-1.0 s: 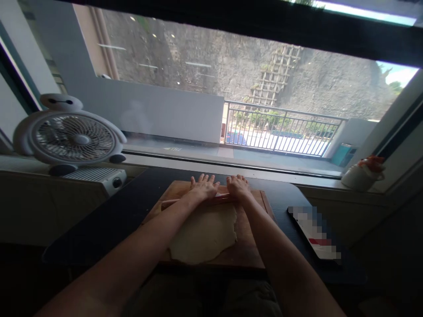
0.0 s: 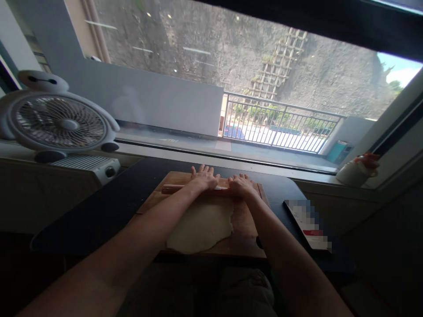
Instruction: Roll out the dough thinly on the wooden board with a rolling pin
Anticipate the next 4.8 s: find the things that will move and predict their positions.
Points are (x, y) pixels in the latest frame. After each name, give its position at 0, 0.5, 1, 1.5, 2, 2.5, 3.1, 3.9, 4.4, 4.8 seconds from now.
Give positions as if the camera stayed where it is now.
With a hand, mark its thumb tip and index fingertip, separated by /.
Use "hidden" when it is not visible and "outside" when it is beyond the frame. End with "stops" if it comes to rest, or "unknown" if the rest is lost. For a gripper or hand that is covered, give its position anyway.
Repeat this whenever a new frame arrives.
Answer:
wooden rolling pin: (204, 190) (205, 203) (205, 191) (203, 207) (207, 190) (210, 197) (201, 196) (200, 189) (200, 200) (198, 186)
flat sheet of dough: (202, 221) (202, 221) (202, 221) (202, 221) (198, 219) (200, 212) (195, 211) (200, 213) stops
left hand: (220, 175)/(214, 169) (224, 196)/(219, 185) unknown
right hand: (231, 179)/(233, 180) (237, 198)/(240, 192) (230, 178)/(233, 180) (235, 212)/(242, 197) (232, 186)/(232, 187) (238, 209)/(238, 205) (226, 187)/(224, 190) (220, 174)/(222, 173) (226, 190)/(227, 189) (218, 166)/(220, 166)

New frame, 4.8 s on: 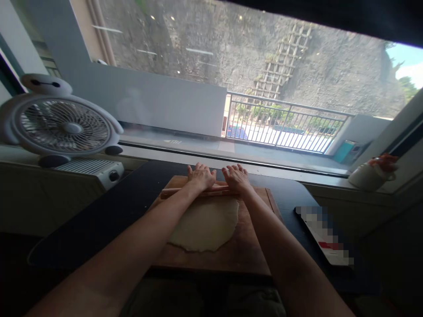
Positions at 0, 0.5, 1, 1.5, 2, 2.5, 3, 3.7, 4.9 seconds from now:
wooden rolling pin: (203, 191) (206, 202) (205, 192) (205, 202) (208, 194) (207, 206) (210, 193) (210, 202) (213, 194)
left hand: (216, 171)/(210, 170) (223, 195)/(217, 187) (219, 175)/(212, 173) (225, 196)/(221, 192) (225, 182)/(218, 177) (226, 205)/(223, 203) (226, 182)/(221, 178) (228, 199)/(223, 194) (232, 182)/(223, 176)
right hand: (224, 170)/(226, 169) (230, 196)/(233, 192) (224, 178)/(227, 175) (229, 200)/(234, 191) (227, 184)/(229, 181) (233, 217)/(239, 201) (236, 178)/(237, 178) (234, 204)/(236, 197) (235, 183)/(238, 181)

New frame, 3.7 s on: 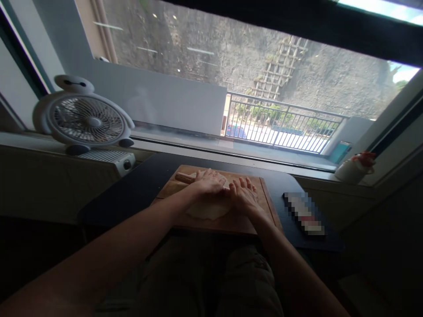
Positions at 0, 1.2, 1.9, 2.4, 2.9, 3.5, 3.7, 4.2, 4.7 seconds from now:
wooden rolling pin: (211, 186) (214, 181) (210, 191) (212, 180) (214, 184) (215, 197) (217, 197) (214, 186) (216, 182)
flat sheet of dough: (209, 201) (209, 201) (209, 201) (209, 201) (204, 200) (200, 199) (202, 194) (202, 209) (206, 210)
left hand: (227, 183)/(223, 181) (230, 171)/(223, 167) (226, 188)/(223, 180) (229, 171)/(224, 167) (222, 187)/(223, 182) (220, 181)/(219, 178) (223, 175)/(220, 175) (213, 174)/(210, 175) (225, 168)/(220, 167)
right hand: (232, 186)/(233, 183) (233, 172)/(235, 171) (230, 195)/(234, 186) (232, 169)/(237, 167) (233, 202)/(229, 193) (251, 207)/(241, 201) (251, 206)/(241, 200) (238, 192)/(233, 190) (240, 162)/(239, 163)

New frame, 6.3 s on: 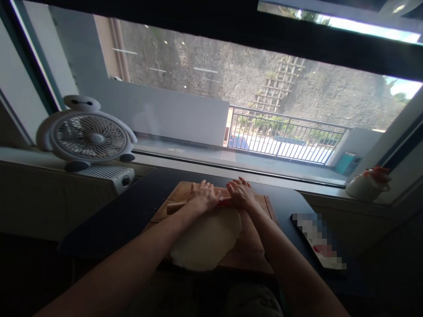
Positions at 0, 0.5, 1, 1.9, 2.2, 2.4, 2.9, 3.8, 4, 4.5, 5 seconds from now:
wooden rolling pin: (207, 204) (209, 205) (209, 206) (212, 211) (209, 203) (208, 205) (211, 210) (212, 215) (214, 208) (211, 203) (218, 224)
left hand: (221, 190)/(214, 189) (225, 197)/(219, 196) (223, 195)/(218, 193) (233, 207)/(230, 203) unknown
right hand: (228, 186)/(227, 186) (231, 196)/(231, 197) (232, 194)/(232, 193) (237, 220)/(239, 208) (234, 188)/(235, 186) (236, 192)/(236, 191) (241, 210)/(244, 200) (245, 227)/(250, 210) (242, 216)/(246, 204) (239, 199)/(242, 195) (254, 236)/(247, 229)

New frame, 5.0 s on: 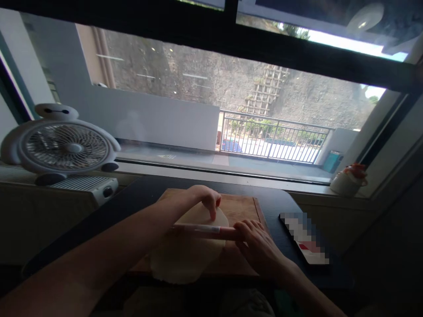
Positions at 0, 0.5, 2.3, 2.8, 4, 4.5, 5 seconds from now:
wooden rolling pin: (204, 232) (202, 225) (196, 211) (196, 211) (192, 208) (196, 214) (197, 214)
flat sheet of dough: (189, 243) (191, 231) (195, 237) stops
left hand: (213, 220)/(217, 210) (203, 199)/(201, 198) (213, 197)/(208, 193) (212, 195)/(208, 192) (207, 188)/(202, 185) (210, 200)/(207, 194) (215, 203)/(211, 198)

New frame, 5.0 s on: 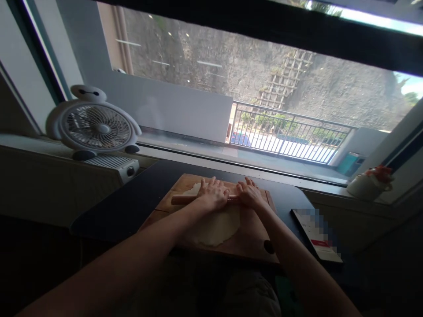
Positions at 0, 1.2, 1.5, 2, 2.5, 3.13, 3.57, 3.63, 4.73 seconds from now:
wooden rolling pin: (211, 199) (212, 192) (212, 193) (201, 200) (197, 193) (199, 196) (200, 197) (200, 199) (203, 204)
left hand: (229, 190)/(225, 185) (225, 179)/(220, 176) (226, 181)/(222, 176) (219, 193)/(211, 193) (218, 180)/(213, 179) (229, 189)/(224, 183) (228, 188)/(224, 184) (230, 192)/(227, 188) (231, 203)/(229, 194)
right hand: (239, 186)/(238, 187) (235, 178)/(237, 175) (235, 180)/(236, 175) (239, 189)/(236, 184) (232, 177)/(230, 174) (237, 188)/(236, 185) (237, 186)/(236, 183) (238, 191)/(238, 187) (246, 199)/(248, 194)

